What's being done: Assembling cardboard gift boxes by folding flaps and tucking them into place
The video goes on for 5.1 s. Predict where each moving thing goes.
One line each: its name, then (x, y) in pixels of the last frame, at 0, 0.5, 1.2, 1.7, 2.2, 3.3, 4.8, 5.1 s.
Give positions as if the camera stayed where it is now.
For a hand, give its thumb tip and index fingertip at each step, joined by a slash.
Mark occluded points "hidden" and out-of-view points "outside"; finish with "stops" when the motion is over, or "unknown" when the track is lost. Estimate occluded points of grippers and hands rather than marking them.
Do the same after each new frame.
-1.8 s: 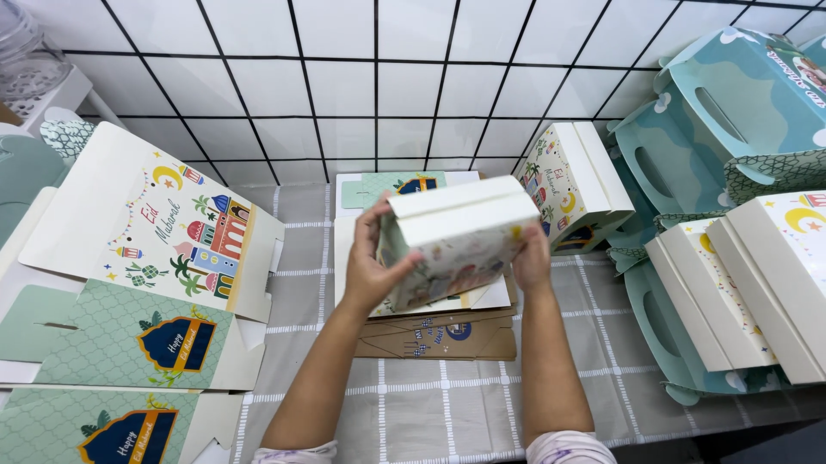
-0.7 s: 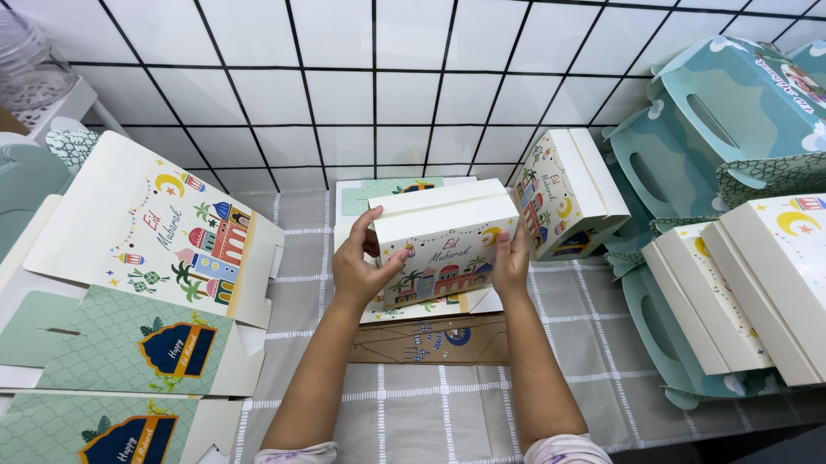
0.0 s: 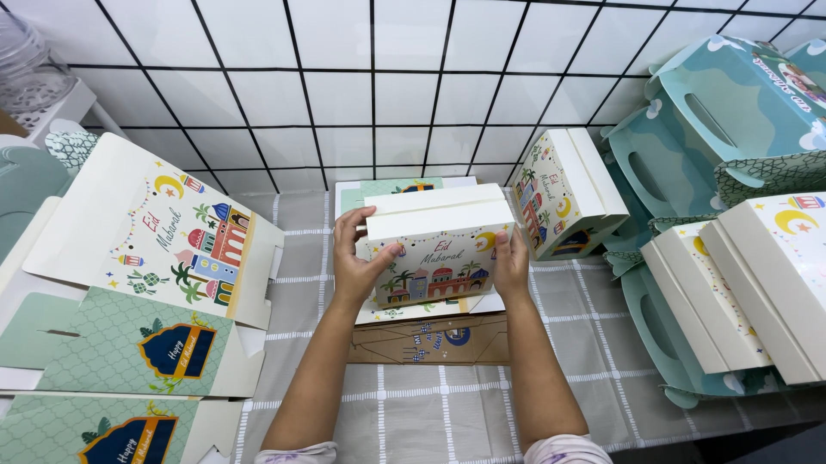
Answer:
assembled white Eid Mubarak gift box: (438, 245) (443, 239) (433, 248) (433, 250) (432, 250) (432, 234) (650, 129) (649, 123)
left hand: (401, 246)/(372, 208) (400, 242)/(370, 215) (359, 230)/(366, 225) (364, 233)/(367, 233) (366, 232)/(366, 232) (388, 242)/(371, 224) (384, 255)/(377, 235) (384, 255)/(377, 236)
right hand: (507, 232)/(495, 215) (514, 227)/(513, 206) (509, 237)/(500, 231) (500, 231)/(497, 233) (497, 229)/(494, 230) (461, 272)/(523, 205) (644, 148)/(720, 139) (649, 158)/(724, 145)

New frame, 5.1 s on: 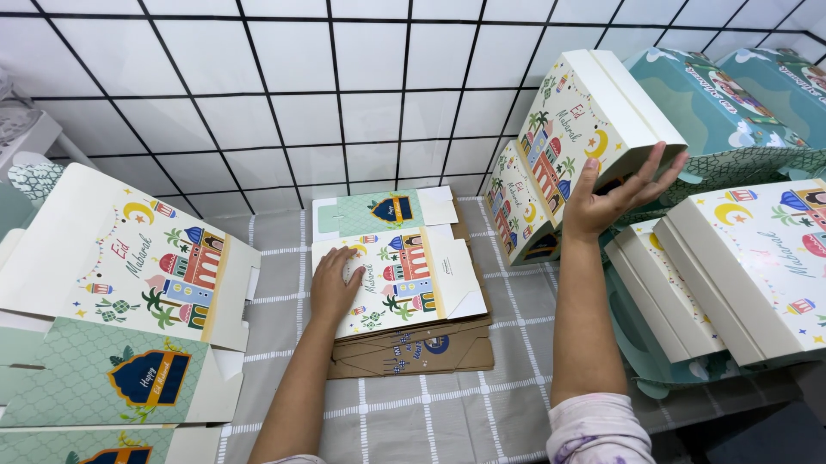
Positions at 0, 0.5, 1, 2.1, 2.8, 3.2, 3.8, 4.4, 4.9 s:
assembled white Eid Mubarak gift box: (595, 129) (588, 127) (588, 127) (580, 133) (579, 134) (583, 132) (581, 130) stops
right hand: (598, 161)/(662, 146) (591, 149)/(650, 133) (592, 145)/(646, 129) (528, 206)/(609, 204) (538, 196)/(623, 195) (537, 195)/(619, 196) (533, 189)/(613, 190) (561, 223)/(576, 220) (562, 219)/(567, 221)

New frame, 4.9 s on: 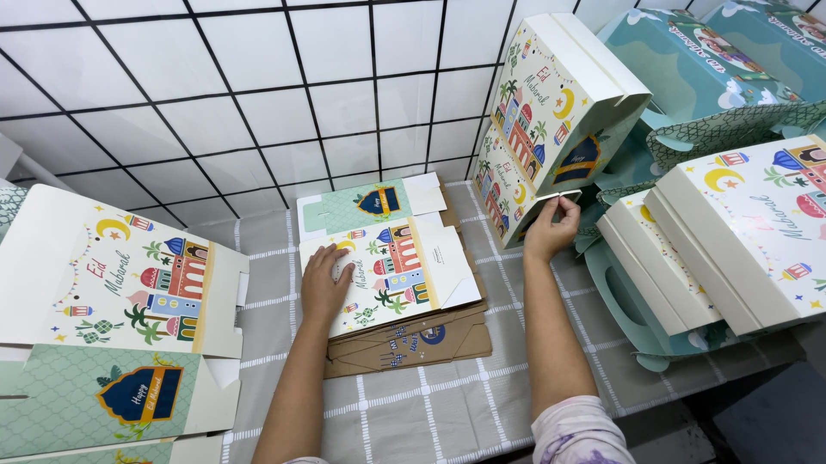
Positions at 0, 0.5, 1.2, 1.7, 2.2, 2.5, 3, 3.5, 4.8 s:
left hand: (352, 263)/(345, 249) (353, 263)/(345, 249) (353, 263)/(347, 250) (353, 263)/(346, 250) (353, 263)/(347, 250) (355, 264)/(347, 251) (362, 272)/(349, 252) (321, 272)/(300, 262) (313, 273)/(299, 268)
right hand: (556, 198)/(560, 199) (555, 198)/(559, 199) (536, 168)/(629, 150) (537, 166)/(628, 149) (536, 166)/(621, 148) (519, 196)/(595, 172) (401, 267)/(409, 233) (407, 254)/(428, 223) (421, 246)/(441, 226)

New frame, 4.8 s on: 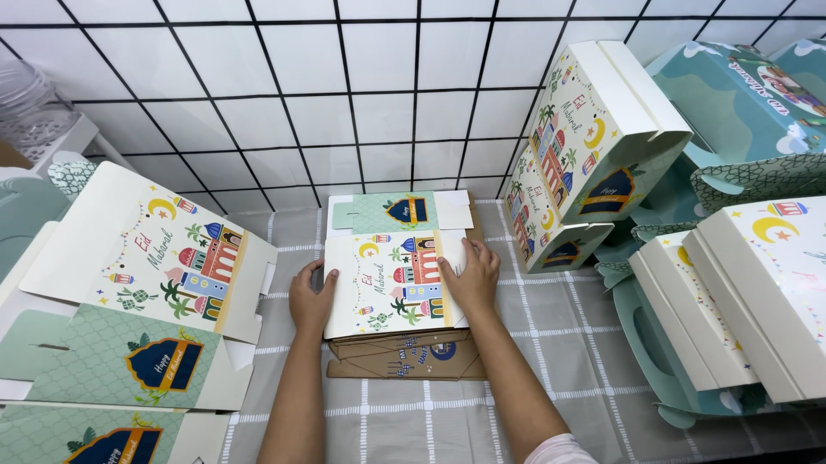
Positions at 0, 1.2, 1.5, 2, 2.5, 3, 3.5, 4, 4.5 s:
unassembled white and mint Eid Mubarak box: (398, 264) (399, 264) (399, 266) (400, 264) (397, 262) (397, 256) (401, 243) (392, 230) (384, 233)
left hand: (334, 272)/(321, 265) (341, 275)/(324, 266) (342, 274)/(325, 268) (341, 272)/(324, 266) (344, 268)/(320, 253) (336, 265)/(311, 248) (331, 259)/(304, 245) (319, 255)/(290, 252) (335, 261)/(262, 239)
right hand: (441, 258)/(464, 240) (445, 257)/(466, 240) (446, 257)/(467, 240) (443, 259)/(465, 240) (447, 256)/(466, 237) (452, 252)/(471, 237) (468, 250)/(484, 237) (464, 246)/(481, 241) (454, 260)/(465, 255)

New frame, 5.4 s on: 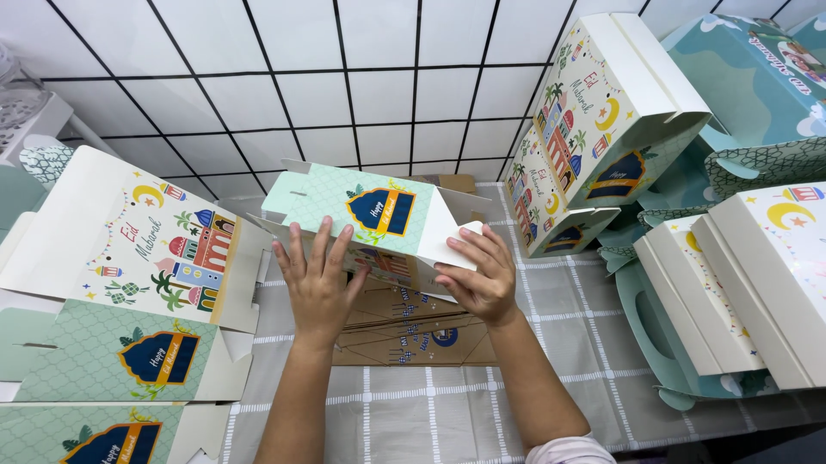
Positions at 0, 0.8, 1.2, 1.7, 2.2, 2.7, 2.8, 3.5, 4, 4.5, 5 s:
unassembled white and mint Eid Mubarak box: (374, 229) (410, 269) (417, 264) (409, 257) stops
left hand: (366, 266)/(351, 227) (370, 268)/(373, 274) (351, 260)/(363, 255) (375, 267)/(367, 248) (385, 268)/(365, 245) (375, 245)/(352, 228) (368, 238)/(352, 224) (354, 224)/(347, 200) (356, 224)/(356, 214) (396, 243)/(371, 225) (408, 256)/(392, 231)
right hand: (435, 278)/(439, 271) (488, 257)/(480, 252) (424, 280)/(422, 253) (389, 288)/(392, 258) (388, 275)/(398, 246) (402, 236)/(407, 230) (402, 235)/(408, 231) (432, 214)/(430, 214) (435, 213)/(431, 214) (441, 210)/(442, 201) (403, 234)/(412, 211)

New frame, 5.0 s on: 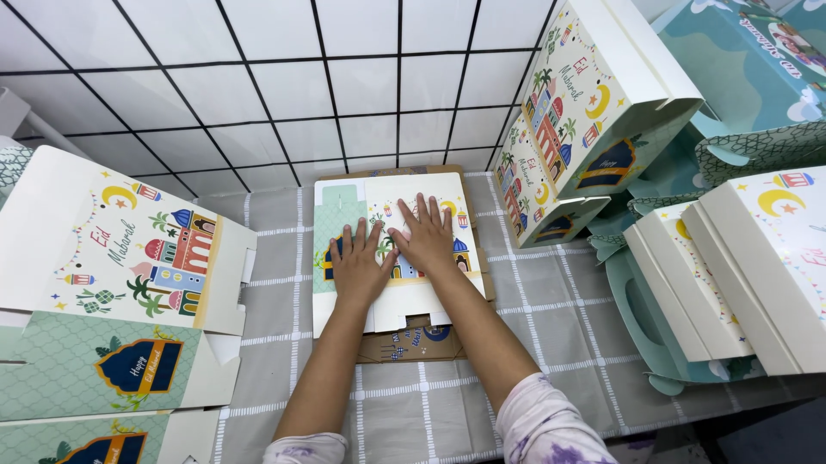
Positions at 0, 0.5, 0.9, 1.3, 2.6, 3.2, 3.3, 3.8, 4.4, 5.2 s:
unassembled white and mint Eid Mubarak box: (395, 250) (395, 250) (395, 250) (396, 250) (393, 230) (403, 232) (404, 232) (409, 232) (402, 233) (382, 252)
left hand: (397, 250)/(380, 224) (395, 247)/(370, 220) (391, 245)/(347, 218) (385, 248)/(334, 211) (334, 223)/(307, 194) (359, 232)/(336, 204) (360, 232)/(337, 203) (338, 223)/(319, 197) (333, 226)/(308, 200) (352, 260)/(327, 225)
right hand: (391, 228)/(400, 204) (406, 249)/(412, 224) (414, 257)/(430, 227) (418, 254)/(441, 221) (451, 239)/(465, 202) (454, 241)/(462, 208) (459, 237)/(464, 207) (467, 233)/(468, 204) (469, 228)/(461, 212) (392, 281)/(404, 245)

